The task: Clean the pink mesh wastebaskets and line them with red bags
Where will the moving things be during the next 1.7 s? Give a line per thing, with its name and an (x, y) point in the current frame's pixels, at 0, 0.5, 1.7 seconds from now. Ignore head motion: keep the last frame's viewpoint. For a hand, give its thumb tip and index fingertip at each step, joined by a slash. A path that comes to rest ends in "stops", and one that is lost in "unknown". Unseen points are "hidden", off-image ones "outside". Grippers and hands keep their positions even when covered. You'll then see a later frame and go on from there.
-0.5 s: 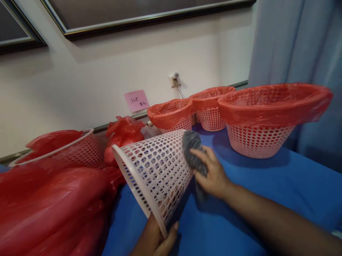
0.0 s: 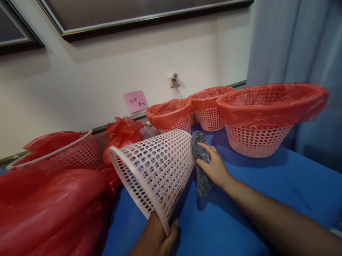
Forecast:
gray cleaning cloth: (201, 162) (196, 166) (199, 169)
left hand: (176, 220)/(179, 191) (164, 218)/(162, 193) (168, 224)/(167, 193)
right hand: (198, 164)/(194, 147) (197, 173)/(190, 156) (197, 168)/(192, 152)

